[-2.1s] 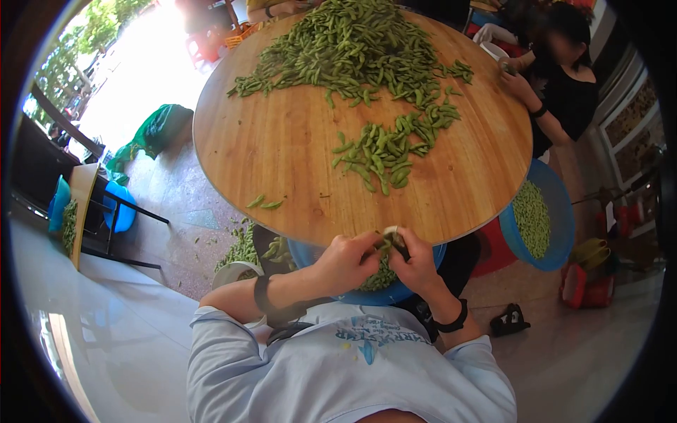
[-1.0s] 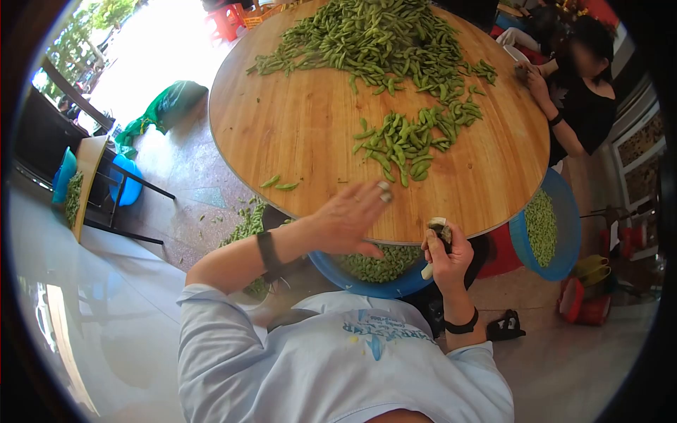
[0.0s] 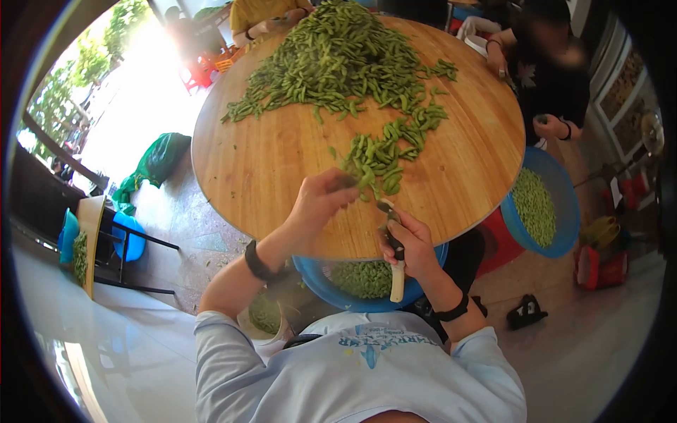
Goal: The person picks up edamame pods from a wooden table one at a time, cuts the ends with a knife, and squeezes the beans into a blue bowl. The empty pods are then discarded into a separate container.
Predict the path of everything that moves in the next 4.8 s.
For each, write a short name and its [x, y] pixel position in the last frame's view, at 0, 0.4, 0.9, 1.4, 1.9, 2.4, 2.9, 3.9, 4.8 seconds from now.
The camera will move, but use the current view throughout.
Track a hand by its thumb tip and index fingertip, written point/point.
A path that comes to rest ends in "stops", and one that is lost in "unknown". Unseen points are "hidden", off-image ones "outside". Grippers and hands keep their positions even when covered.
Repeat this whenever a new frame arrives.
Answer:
small knife with cream handle: [397, 259] [396, 268] [402, 273] [400, 272] [399, 247] [398, 266] [406, 276] [399, 273] [404, 274]
green edamame pod: [350, 182] [381, 214] [387, 224] [384, 222] [389, 229] [394, 237] [370, 236] [383, 249] [254, 215]
left hand: [355, 191]/[353, 183] [374, 224]/[373, 217] [369, 227]/[370, 222] [369, 228]/[374, 226] [373, 243]/[373, 231] [376, 256]/[375, 243] [363, 242]/[367, 235] [377, 250]/[378, 246] [343, 190]/[348, 183]
right hand: [393, 223]/[379, 208] [391, 231]/[376, 217] [393, 234]/[379, 221] [391, 232]/[379, 219] [387, 237]/[387, 215] [383, 245]/[384, 239] [393, 251]/[386, 233] [381, 263]/[375, 241] [390, 255]/[383, 244]

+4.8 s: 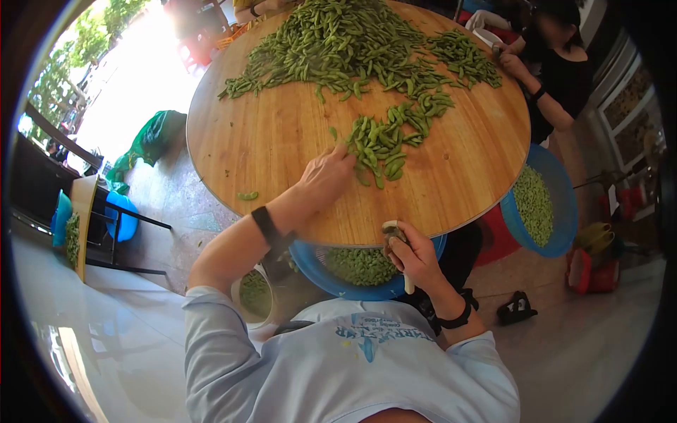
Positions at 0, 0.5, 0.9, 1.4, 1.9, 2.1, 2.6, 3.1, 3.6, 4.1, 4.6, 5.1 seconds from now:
small knife with cream handle: [404, 264] [402, 265] [401, 268] [407, 275] [404, 281] [405, 278] [403, 241] [402, 252] [396, 261] [393, 258] [397, 256] [403, 268]
green edamame pod: hidden [388, 210] [389, 213] [391, 229] [391, 224] [391, 221] [390, 225] [384, 242] [382, 255] [349, 245] [265, 172] [265, 172]
left hand: [343, 173]/[349, 165] [377, 217]/[381, 218] [375, 221]/[380, 218] [372, 228]/[382, 226] [374, 236]/[379, 220] [380, 231]/[382, 228] [374, 243]/[378, 236] [373, 257]/[375, 252] [381, 265]/[390, 254] [339, 245]/[343, 239] [320, 161]/[329, 154] [318, 184]/[321, 173]
right hand: [390, 244]/[383, 232] [398, 225]/[384, 203] [396, 233]/[382, 210] [398, 239]/[381, 230] [399, 231]/[389, 227] [401, 230]/[390, 227] [390, 232]/[398, 211] [390, 241]/[392, 231] [389, 261]/[388, 248] [380, 260]/[382, 250] [384, 260]/[382, 244] [396, 240]/[386, 220]

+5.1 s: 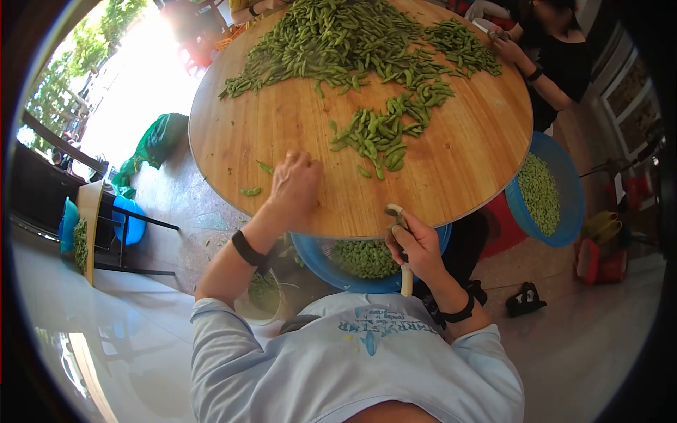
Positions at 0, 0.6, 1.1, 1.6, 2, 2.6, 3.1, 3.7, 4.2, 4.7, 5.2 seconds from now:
small knife with cream handle: [405, 259] [405, 256] [402, 260] [400, 240] [395, 252] [405, 256] [395, 258] [393, 261] [400, 261] [409, 268] [405, 272]
green edamame pod: hidden [385, 199] [388, 212] [388, 229] hidden hidden hidden hidden hidden hidden hidden
green edamame pod: hidden hidden hidden hidden hidden [331, 133] [353, 184] [376, 206] [382, 214] [381, 220] [386, 215]
left hand: [319, 177]/[321, 166] [380, 207]/[382, 199] [380, 220]/[383, 213] [383, 227]/[385, 224] [317, 190]/[320, 182] [330, 148]/[330, 143] [354, 190]/[360, 180] [370, 213]/[371, 204] [370, 214]/[378, 207] [370, 231]/[376, 214] [375, 220]/[376, 207]
right hand: [398, 230]/[387, 211] [402, 222]/[390, 204] [395, 230]/[383, 206] [388, 239]/[388, 219] [385, 257]/[383, 240] [395, 230]/[384, 214] [391, 214]/[376, 204] [389, 221]/[375, 204] [392, 224]/[378, 211] [397, 226]/[383, 221] [398, 222]/[388, 218]

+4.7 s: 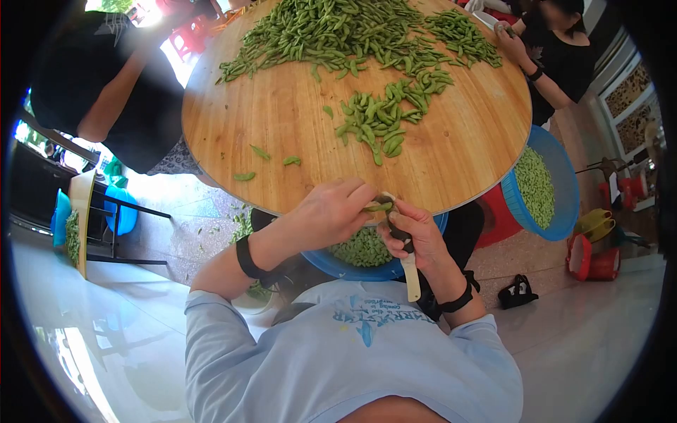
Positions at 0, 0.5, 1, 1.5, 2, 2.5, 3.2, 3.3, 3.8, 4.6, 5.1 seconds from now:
small knife with cream handle: [408, 256] [404, 261] [406, 240] [397, 228] [395, 240] [401, 248] [396, 248] [396, 248] [399, 245] [405, 227] [403, 222]
green edamame pod: [380, 206] [386, 201] [386, 209] [377, 209] [306, 164] hidden hidden hidden hidden hidden hidden
left hand: [368, 218]/[376, 199] [374, 206]/[375, 193] [377, 215]/[384, 207] [371, 219]/[367, 199] [329, 186]/[338, 174] [330, 133]/[348, 125] [370, 198]/[374, 193] [372, 200]/[376, 194] [372, 201]/[376, 195] [304, 126]/[309, 120] [319, 108]/[317, 106]
right hand: [396, 213]/[382, 207] [398, 209]/[387, 204] [393, 218]/[391, 203] [384, 223]/[386, 208] [386, 241]/[380, 227] [385, 236]/[374, 216] [390, 207]/[377, 184] [392, 209]/[377, 185] [388, 218]/[380, 191] [390, 226]/[388, 208] [390, 224]/[389, 207]

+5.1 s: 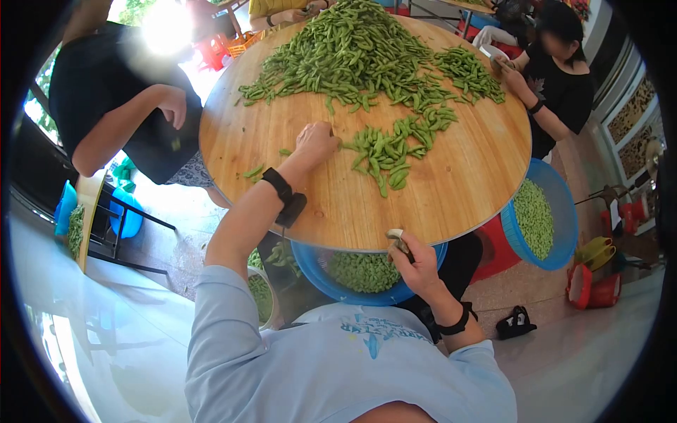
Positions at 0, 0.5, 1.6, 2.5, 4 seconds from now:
small knife with cream handle: [404, 250] [399, 265] [395, 246] [406, 263] [396, 268]
green edamame pod: [348, 146] [366, 182] [383, 231] hidden hidden
left hand: [332, 140]/[330, 138] [359, 186]/[361, 179] [380, 227]/[380, 217] [329, 157]/[331, 151] [372, 231]/[377, 224]
right hand: [392, 250]/[392, 235] [398, 233]/[388, 215] [383, 248]/[386, 222] [396, 243]/[391, 226] [390, 236]/[378, 218]

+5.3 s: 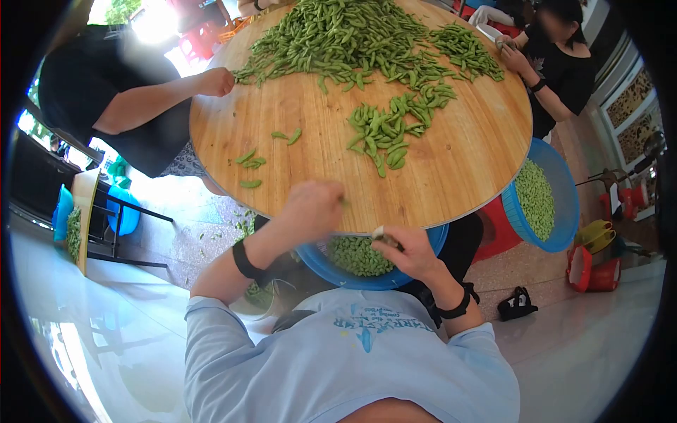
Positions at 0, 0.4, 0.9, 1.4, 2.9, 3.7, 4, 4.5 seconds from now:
small knife with cream handle: [390, 242] [397, 250] [402, 248] [402, 255] [397, 221] [397, 239] [416, 228] [418, 246]
green edamame pod: [345, 201] [283, 156] stops
green edamame pod: hidden hidden [382, 179] [386, 198] [386, 216] hidden hidden hidden
left hand: [342, 207]/[344, 205] [350, 143]/[349, 140] [375, 193]/[380, 192] [375, 207]/[380, 204] [379, 228]/[379, 220] [341, 153]/[344, 147] [303, 162]/[303, 158] [370, 149]/[358, 141]
right hand: [380, 243]/[381, 229] [384, 240]/[377, 221] [402, 204]/[388, 187] [399, 213]/[382, 196] [390, 219]/[393, 202] [389, 244]/[391, 234] [403, 233]/[405, 220] [415, 210]/[403, 196]

